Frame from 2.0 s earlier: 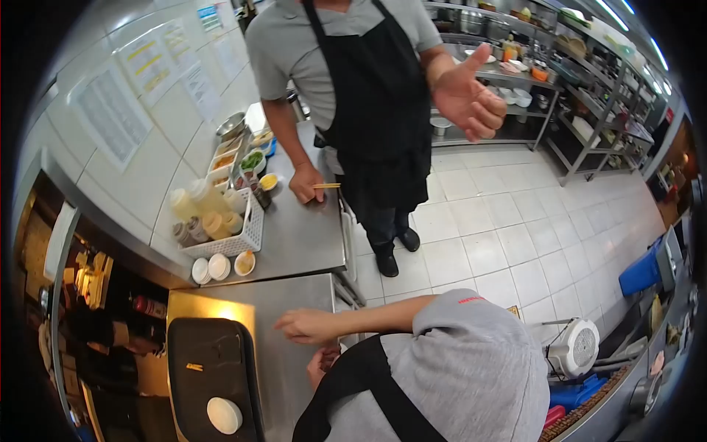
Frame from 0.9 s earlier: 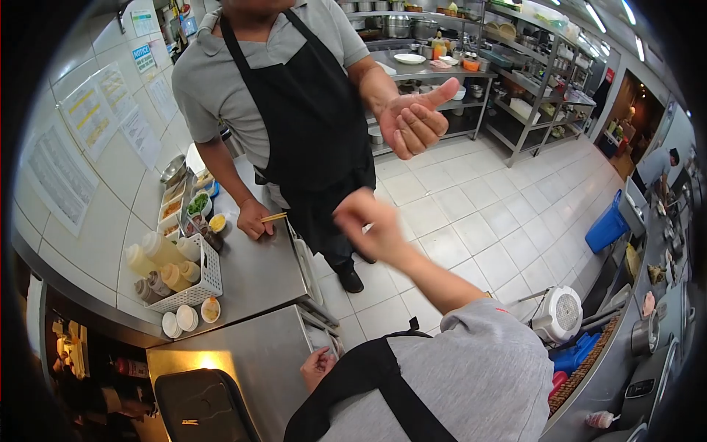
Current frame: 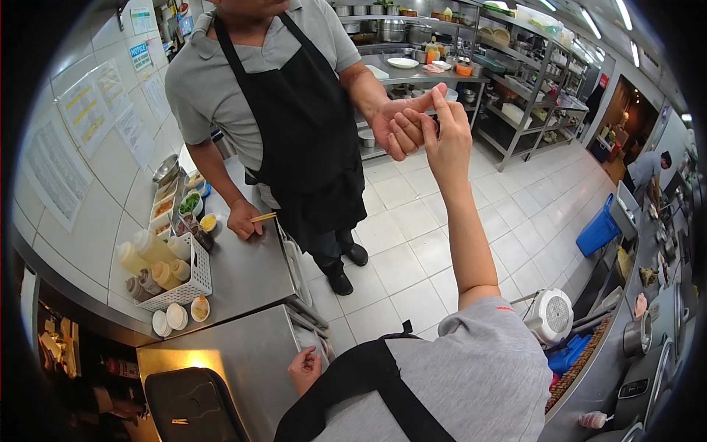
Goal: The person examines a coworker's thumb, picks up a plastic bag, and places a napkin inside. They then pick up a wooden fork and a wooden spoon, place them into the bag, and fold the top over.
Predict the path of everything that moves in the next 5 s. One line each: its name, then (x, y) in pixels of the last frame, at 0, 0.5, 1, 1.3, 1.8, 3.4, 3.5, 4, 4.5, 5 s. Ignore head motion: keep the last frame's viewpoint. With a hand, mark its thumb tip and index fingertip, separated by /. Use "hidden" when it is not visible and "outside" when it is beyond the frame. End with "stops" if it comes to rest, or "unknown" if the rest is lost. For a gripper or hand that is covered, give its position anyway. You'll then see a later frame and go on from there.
left hand: (317, 355)/(314, 348) (317, 356)/(313, 348) (300, 331)/(297, 323) (336, 207)/(339, 194) (432, 90)/(427, 85) (422, 89)/(418, 82) (422, 90)/(418, 83) (415, 89)/(412, 84) stops
right hand: (428, 114)/(435, 89) (423, 116)/(429, 94) (452, 117)/(453, 117) (459, 101)/(459, 91) (443, 88)/(435, 86) (429, 84)/(423, 82) (427, 85)/(422, 83) (424, 85)/(419, 83) stops

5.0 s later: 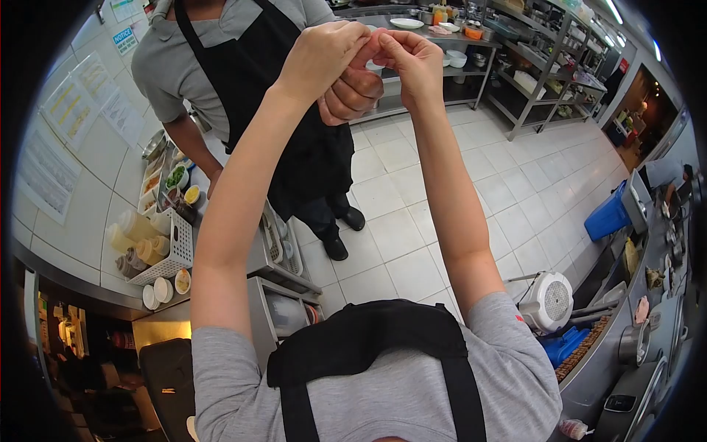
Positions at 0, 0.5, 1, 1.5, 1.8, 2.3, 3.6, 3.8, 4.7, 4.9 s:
left hand: (366, 40)/(365, 30) (365, 39)/(357, 34) (367, 41)/(362, 38) (366, 39)/(360, 38) (361, 40)/(359, 33) (362, 42)/(351, 38) (362, 41)/(360, 33) (360, 43)/(359, 34) (360, 44)/(348, 44) (362, 44)/(349, 46)

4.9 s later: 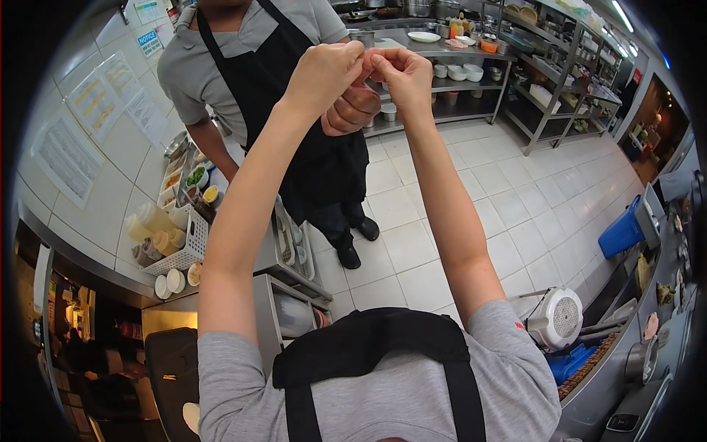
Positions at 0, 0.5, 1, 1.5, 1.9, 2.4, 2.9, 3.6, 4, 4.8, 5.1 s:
left hand: (365, 57)/(353, 60) (366, 58)/(358, 59) (363, 58)/(361, 52) (400, 75)/(396, 70) (414, 91)/(408, 87) (401, 90)/(396, 83) (373, 78)/(373, 75) (363, 74)/(359, 70) (367, 77)/(359, 72) (361, 67)/(355, 66) (363, 72)/(360, 69)
right hand: (374, 55)/(372, 54) (376, 55)/(373, 53) (380, 55)/(377, 54) (410, 66)/(409, 66) (426, 87)/(425, 79) (406, 87)/(406, 83) (389, 81)/(390, 74) (376, 79)/(378, 71) stops

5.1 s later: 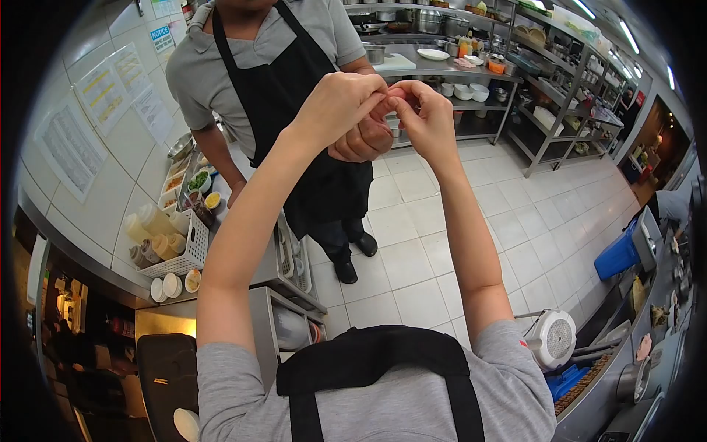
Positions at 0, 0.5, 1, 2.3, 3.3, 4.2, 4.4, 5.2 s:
left hand: (383, 95)/(380, 91) (378, 95)/(372, 92) (380, 96)/(372, 94) (366, 116)/(376, 97) (370, 103)/(367, 96) (266, 311)/(264, 312) (288, 306)/(282, 299) (392, 341)/(394, 327)
right hand: (392, 100)/(393, 93) (390, 95)/(390, 88) (391, 95)/(391, 89) (384, 94)/(383, 90) (384, 96)/(384, 91) (412, 89)/(413, 86) (431, 85)/(441, 73) (532, 271)/(533, 252)

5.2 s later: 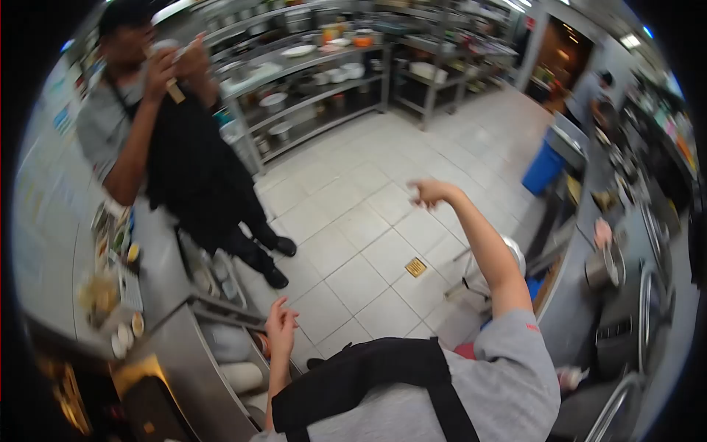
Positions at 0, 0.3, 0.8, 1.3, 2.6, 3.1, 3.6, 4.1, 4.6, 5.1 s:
left hand: (290, 311)/(287, 298) (343, 355)/(337, 344) (307, 376)/(299, 368) (248, 414)/(239, 406) (437, 440)/(441, 438) outside outside outside outside outside
right hand: (411, 202)/(408, 185) (395, 205)/(384, 190) (297, 259)/(277, 243) (212, 340)/(198, 335) outside outside (242, 391)/(226, 388) (246, 356)/(231, 353) (235, 432)/(236, 424) outside

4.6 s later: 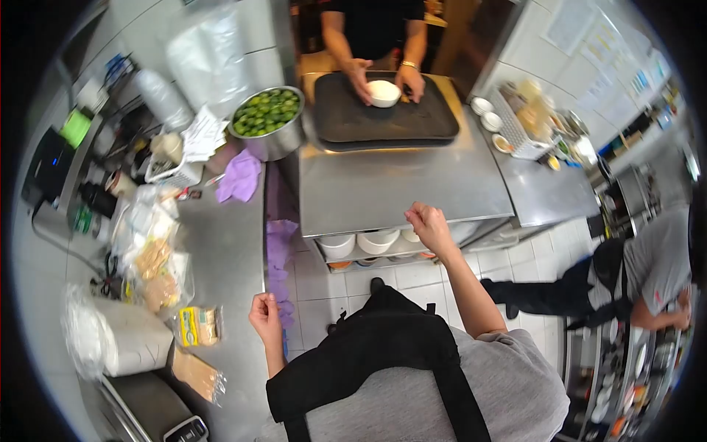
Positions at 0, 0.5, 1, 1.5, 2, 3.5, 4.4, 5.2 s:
left hand: (270, 294)/(272, 299) (240, 315)/(241, 316) outside (580, 440)/(592, 436) (587, 422)/(601, 413) outside (215, 369)/(203, 364) (223, 386)/(214, 386)
right hand: (406, 214)/(412, 218) (282, 196)/(285, 192) (229, 316)/(234, 304) (287, 392)/(276, 418) (280, 385)/(272, 417) (253, 374)/(253, 364) (272, 243)/(277, 243) (188, 223)/(184, 219)

